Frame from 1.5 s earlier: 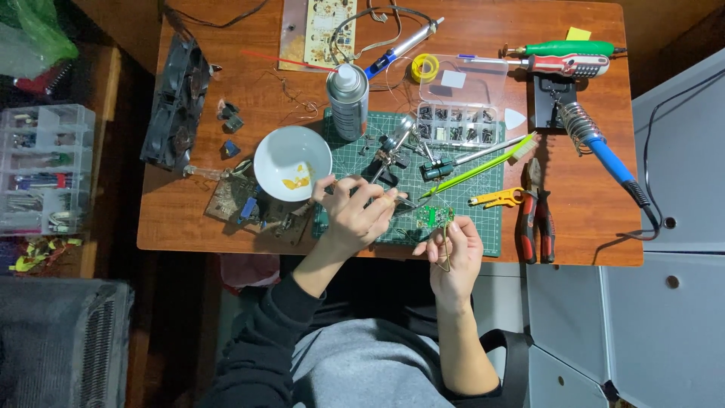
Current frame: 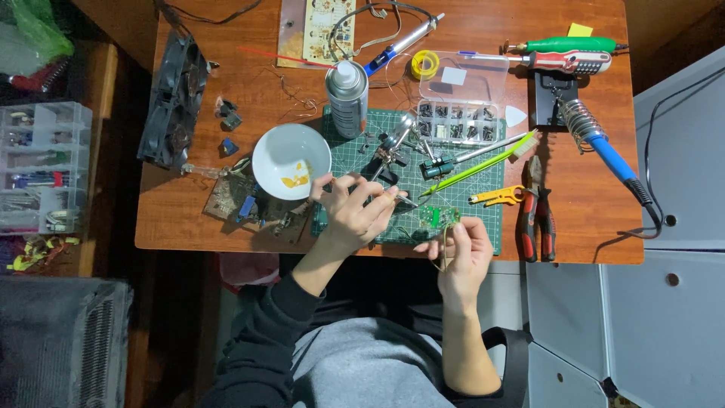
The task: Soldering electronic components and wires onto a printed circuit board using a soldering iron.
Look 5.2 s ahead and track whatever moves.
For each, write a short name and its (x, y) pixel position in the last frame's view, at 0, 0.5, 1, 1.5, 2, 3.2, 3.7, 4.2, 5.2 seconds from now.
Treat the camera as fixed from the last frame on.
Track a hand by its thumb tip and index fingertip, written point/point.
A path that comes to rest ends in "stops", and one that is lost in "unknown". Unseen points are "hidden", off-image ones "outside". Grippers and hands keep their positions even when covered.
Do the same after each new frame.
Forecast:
blue-handled soldering iron: (603, 148) (603, 148) (603, 148) (603, 148) (603, 148) (603, 148) (603, 148) (603, 148) (618, 172)
right hand: (461, 224)/(451, 225) (462, 204)/(456, 211) (416, 240)/(412, 232) (404, 216)/(396, 215) (406, 216)/(401, 218) (409, 221)/(404, 210) (449, 218)/(449, 200) (509, 188)/(531, 172) (634, 200)/(640, 186)

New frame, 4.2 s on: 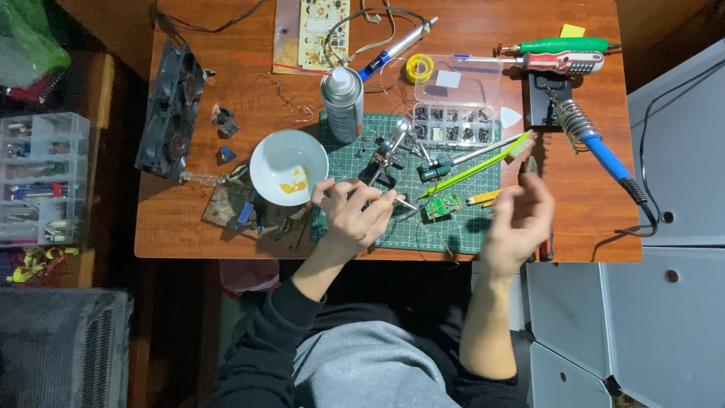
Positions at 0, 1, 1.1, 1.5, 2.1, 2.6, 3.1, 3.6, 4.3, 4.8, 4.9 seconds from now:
blue-handled soldering iron: (598, 147) (615, 171) (621, 176) (648, 204) (583, 262) (535, 230) (557, 240) (549, 244) (539, 254) (518, 242) (518, 241)
right hand: (507, 189)/(528, 172) (631, 199)/(636, 184) (637, 204)/(644, 189) (667, 248)/(678, 230) (623, 285)/(621, 275) (567, 254)/(550, 227) (574, 265)/(569, 235) (544, 250)/(552, 239) (532, 263)/(542, 250) (512, 245)/(519, 231) (511, 241)/(517, 228)

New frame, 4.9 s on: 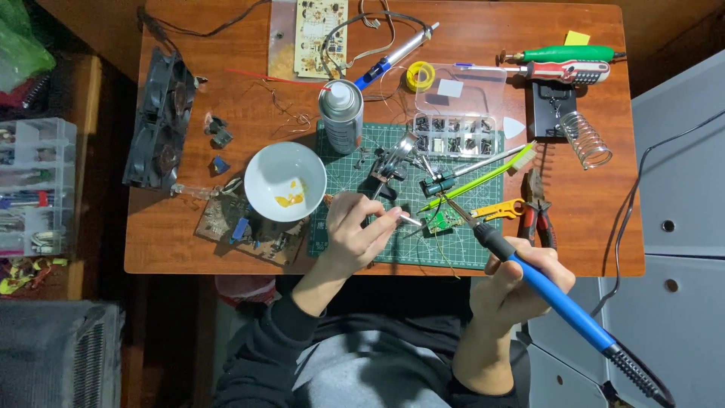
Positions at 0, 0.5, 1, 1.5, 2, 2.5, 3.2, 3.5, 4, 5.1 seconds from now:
right hand: (516, 267)/(522, 251) (512, 264)/(518, 250) (509, 262)/(515, 248) (513, 269)/(519, 254) (505, 258)/(513, 249) (505, 257)/(510, 247) (504, 258)/(512, 246) (507, 262)/(514, 247) stops

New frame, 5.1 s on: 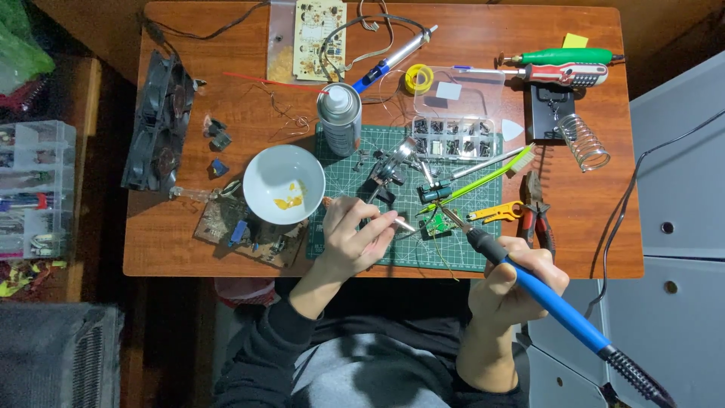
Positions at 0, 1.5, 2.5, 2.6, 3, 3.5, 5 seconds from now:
blue-handled soldering iron: (519, 272) (515, 273) (521, 275) (519, 274) (518, 273) (519, 272) (538, 275)
left hand: (390, 216)/(396, 217) (390, 216)/(395, 216) (409, 210)/(420, 203) (411, 212)/(421, 202) (409, 213)/(419, 204) (406, 212)/(419, 204) (394, 211)/(419, 202)
right hand: (507, 269)/(517, 255) (503, 268)/(510, 256) (509, 275)/(517, 260) (509, 273)/(514, 259) (506, 270)/(512, 259) (502, 267)/(514, 257) (521, 276)/(531, 255)

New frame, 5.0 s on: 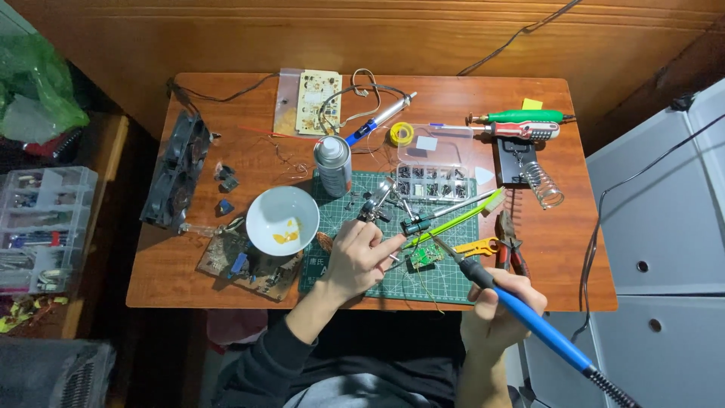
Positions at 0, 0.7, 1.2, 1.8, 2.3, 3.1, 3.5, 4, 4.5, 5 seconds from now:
blue-handled soldering iron: (503, 296) (487, 280) (480, 270) (481, 270) (485, 275) (480, 272) (480, 273) (485, 272) (497, 279) (498, 280)
left hand: (380, 246)/(402, 237) (379, 247)/(400, 238) (394, 248)/(406, 238) stops
right hand: (487, 296)/(497, 279) (473, 278)/(485, 267) (468, 265)/(476, 252) (468, 267)/(476, 254) (472, 271)/(480, 259) (464, 270)/(473, 258) (463, 268)/(473, 257) (469, 268)/(478, 257) (486, 274)/(493, 262) (490, 276)/(498, 265)

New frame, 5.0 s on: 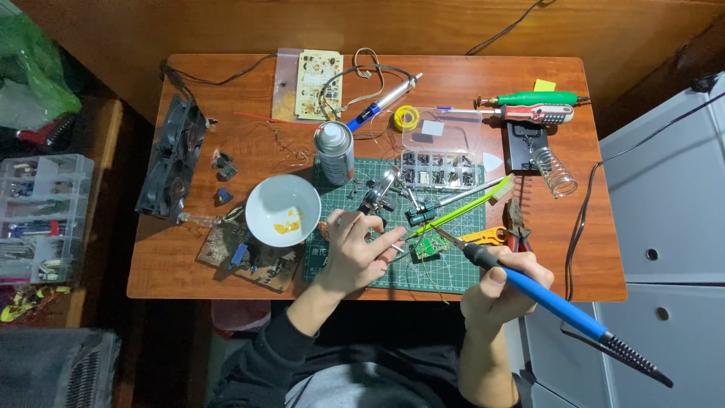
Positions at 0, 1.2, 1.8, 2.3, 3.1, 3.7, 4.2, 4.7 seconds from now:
blue-handled soldering iron: (507, 273) (499, 271) (501, 273) (504, 277) (565, 265) (579, 228) (572, 197) (573, 190)
left hand: (397, 240)/(403, 231) (391, 237)/(402, 229) (392, 238)/(401, 231) (386, 236)/(399, 229) (407, 285)/(423, 283) (469, 316)/(479, 308) (474, 321)/(483, 311) (460, 324)/(470, 316)
right hand: (499, 270)/(507, 257) (483, 268)/(497, 256) (482, 269)/(496, 256) (493, 270)/(504, 256) (552, 258)/(566, 253) (570, 218)/(577, 213) (563, 195)/(574, 191) (565, 189)/(575, 187)

